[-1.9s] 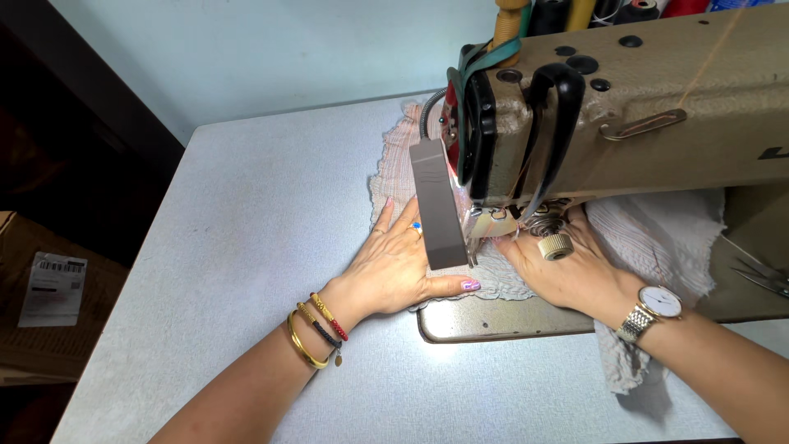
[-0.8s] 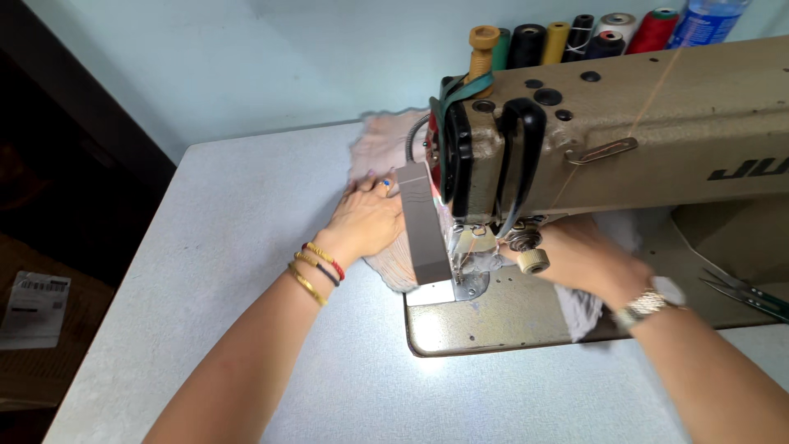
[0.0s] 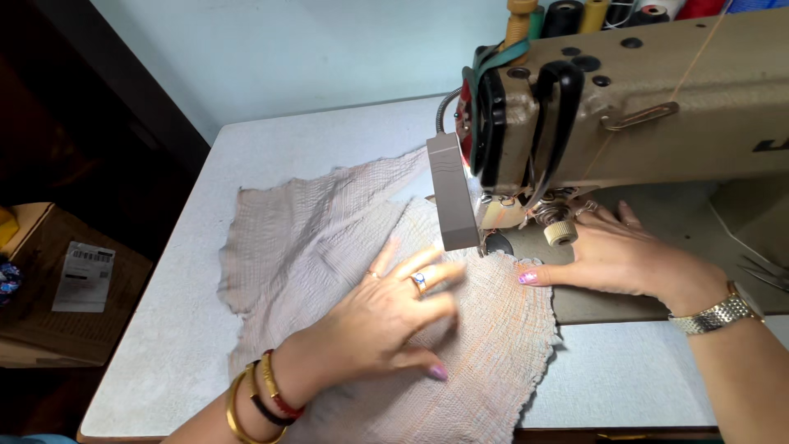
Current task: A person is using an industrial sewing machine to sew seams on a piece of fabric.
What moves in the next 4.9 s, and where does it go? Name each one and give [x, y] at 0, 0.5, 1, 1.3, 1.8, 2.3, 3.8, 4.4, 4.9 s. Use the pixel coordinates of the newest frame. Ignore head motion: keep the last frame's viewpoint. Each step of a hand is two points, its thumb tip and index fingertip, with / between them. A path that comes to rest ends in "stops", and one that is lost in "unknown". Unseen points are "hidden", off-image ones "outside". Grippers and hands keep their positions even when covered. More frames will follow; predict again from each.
gray and peach crinkled fabric: [388, 265] [397, 255] [394, 345] [393, 346] [393, 338] [388, 325] [381, 292] [376, 279] [376, 255]
left hand: [448, 377]/[441, 323] [443, 354]/[451, 297] [544, 382]/[493, 313] [545, 379]/[493, 313] [540, 367]/[482, 284] [525, 337]/[464, 255] [509, 346]/[466, 261] [511, 341]/[464, 230] [505, 317]/[468, 213]
right hand: [514, 275]/[532, 195] [525, 277]/[535, 217] [551, 250]/[551, 202] [549, 249]/[545, 204] [554, 238]/[552, 204] [535, 244]/[534, 198] [516, 310]/[524, 252] [518, 287]/[517, 235] [514, 262]/[518, 240]

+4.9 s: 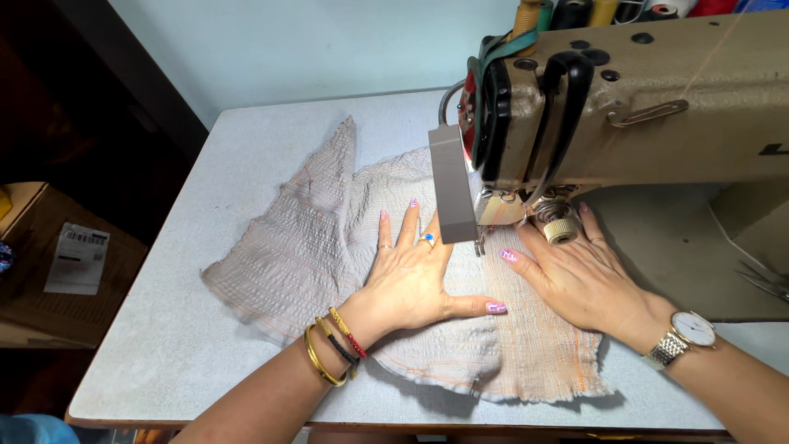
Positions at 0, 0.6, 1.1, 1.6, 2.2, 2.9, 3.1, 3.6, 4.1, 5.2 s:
gray and peach crinkled fabric: [372, 244] [374, 215] [387, 212] [385, 202] [392, 182] [388, 158] [386, 152] [375, 146] [347, 316] [525, 386]
left hand: [499, 310]/[467, 205] [497, 276]/[460, 187] [480, 276]/[472, 232] [461, 266]/[469, 232] [462, 238]/[473, 204] [457, 208]/[470, 183] [455, 202]/[466, 177] [434, 189]/[431, 155] [400, 269]/[358, 259] [501, 352]/[468, 254]
right hand: [511, 256]/[516, 234] [491, 219]/[519, 229] [497, 254]/[509, 224] [500, 254]/[510, 228] [491, 236]/[497, 213] [489, 197]/[499, 180] [490, 190]/[497, 176] [510, 226]/[513, 219] [421, 363]/[439, 349] [514, 325]/[509, 265]

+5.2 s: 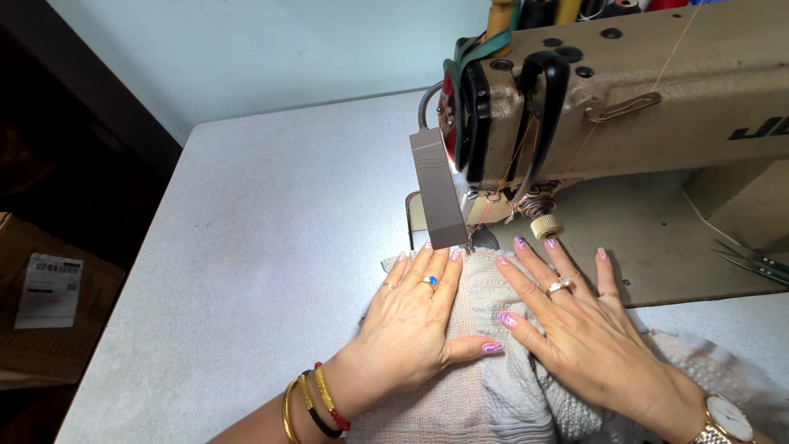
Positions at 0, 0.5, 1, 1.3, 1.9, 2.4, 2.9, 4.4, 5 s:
gray and peach crinkled fabric: [524, 382] [526, 381] [526, 381] [526, 368] [531, 343] [537, 315] [520, 339] [538, 307] [585, 259]
left hand: [499, 351]/[458, 255] [505, 348]/[459, 252] [505, 345]/[458, 252] [502, 330]/[460, 244] [490, 291]/[473, 216] [482, 265]/[467, 189] [494, 317]/[451, 252] [491, 253]/[462, 199] [493, 313]/[455, 246]
right hand: [509, 321]/[499, 263] [515, 320]/[503, 260] [515, 319]/[502, 258] [512, 311]/[501, 252] [510, 270]/[494, 223] [504, 244]/[492, 199] [504, 300]/[492, 251] [486, 240]/[489, 225] [499, 289]/[484, 247]

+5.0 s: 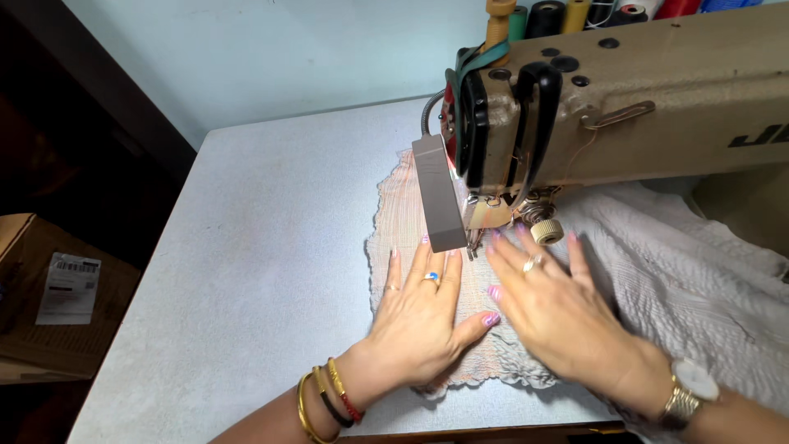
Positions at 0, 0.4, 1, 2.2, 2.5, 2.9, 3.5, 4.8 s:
gray and peach crinkled fabric: [586, 265] [596, 264] [593, 246] [517, 252] [509, 241] [501, 235] [353, 246] [371, 324]
left hand: [494, 318]/[457, 251] [496, 326]/[455, 251] [489, 295]/[470, 218] [478, 265]/[455, 183] [468, 253]/[446, 176] [443, 204]/[432, 174] [415, 300]/[361, 275] [497, 368]/[456, 264]
right hand: [499, 295]/[485, 252] [499, 296]/[487, 247] [495, 262]/[485, 227] [543, 203]/[550, 211] [538, 204]/[550, 212] [548, 203]/[569, 210] [531, 194]/[524, 181] [523, 312]/[519, 252]

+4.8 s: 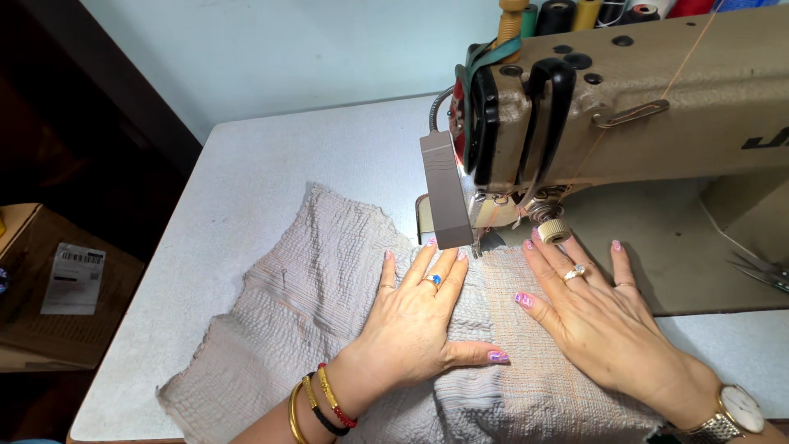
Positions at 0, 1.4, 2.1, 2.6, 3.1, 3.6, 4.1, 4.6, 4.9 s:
gray and peach crinkled fabric: [376, 314] [402, 313] [405, 318] [386, 316] [382, 299] [380, 277] [378, 271] [374, 259] [376, 248]
left hand: [501, 359]/[462, 257] [490, 271]/[456, 197] [412, 274]/[365, 220] [509, 342]/[462, 265] [506, 317]/[460, 243] [499, 289]/[473, 214] [499, 275]/[468, 203] [470, 302]/[465, 253] [467, 293]/[467, 243]
right hand: [527, 306]/[525, 246] [497, 225]/[518, 222] [512, 294]/[518, 238] [518, 291]/[517, 234] [516, 269]/[518, 225] [509, 242]/[510, 222] [501, 225]/[513, 212] [516, 290]/[516, 236] [516, 280]/[516, 228]

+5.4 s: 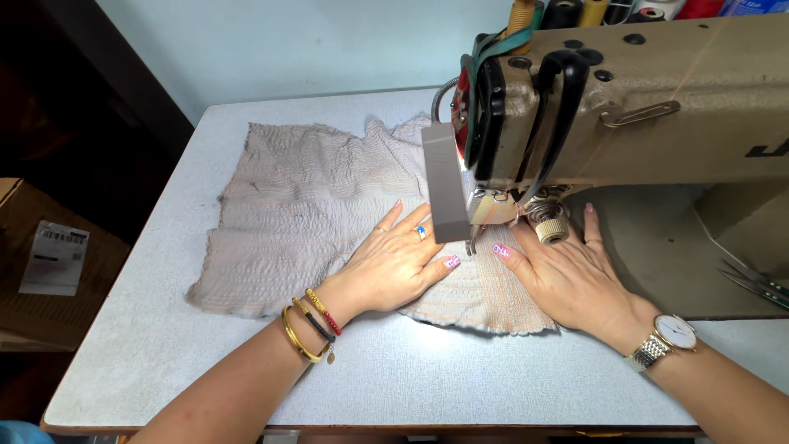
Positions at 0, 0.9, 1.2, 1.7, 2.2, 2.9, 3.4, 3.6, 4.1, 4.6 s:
gray and peach crinkled fabric: [370, 216] [368, 184] [368, 176] [362, 163] [324, 193] [370, 349] [448, 385] [480, 383] [505, 382] [515, 371]
left hand: [455, 262]/[464, 224] [451, 221]/[461, 193] [452, 209]/[461, 184] [448, 195]/[452, 171] [416, 204]/[416, 173] [410, 331]/[434, 247] [450, 357]/[446, 272] [476, 354]/[455, 256] [508, 347]/[459, 253] [500, 335]/[455, 250]
right hand: [504, 251]/[516, 235] [487, 210]/[501, 183] [479, 198]/[491, 172] [474, 189]/[485, 158] [489, 207]/[502, 162] [494, 337]/[530, 257] [471, 351]/[489, 284] [487, 346]/[494, 277] [515, 335]/[503, 269] [513, 329]/[501, 264]

